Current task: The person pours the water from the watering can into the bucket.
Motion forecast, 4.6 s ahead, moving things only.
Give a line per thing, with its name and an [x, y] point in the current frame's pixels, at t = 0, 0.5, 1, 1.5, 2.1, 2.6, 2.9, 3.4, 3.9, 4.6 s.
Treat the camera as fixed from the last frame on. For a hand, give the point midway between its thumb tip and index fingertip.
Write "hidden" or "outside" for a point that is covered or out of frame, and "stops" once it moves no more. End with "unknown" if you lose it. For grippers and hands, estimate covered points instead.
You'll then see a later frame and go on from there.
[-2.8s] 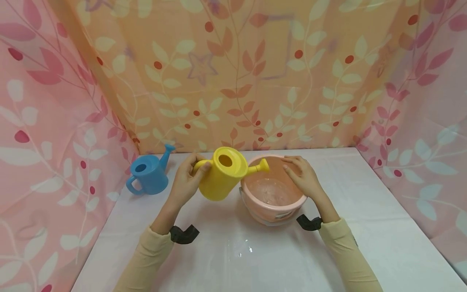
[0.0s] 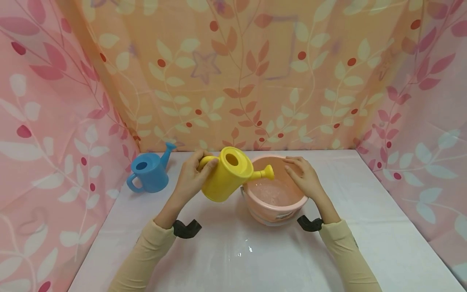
left hand: [215, 162] [216, 160] [216, 160] [218, 160] [221, 159] [221, 158] stops

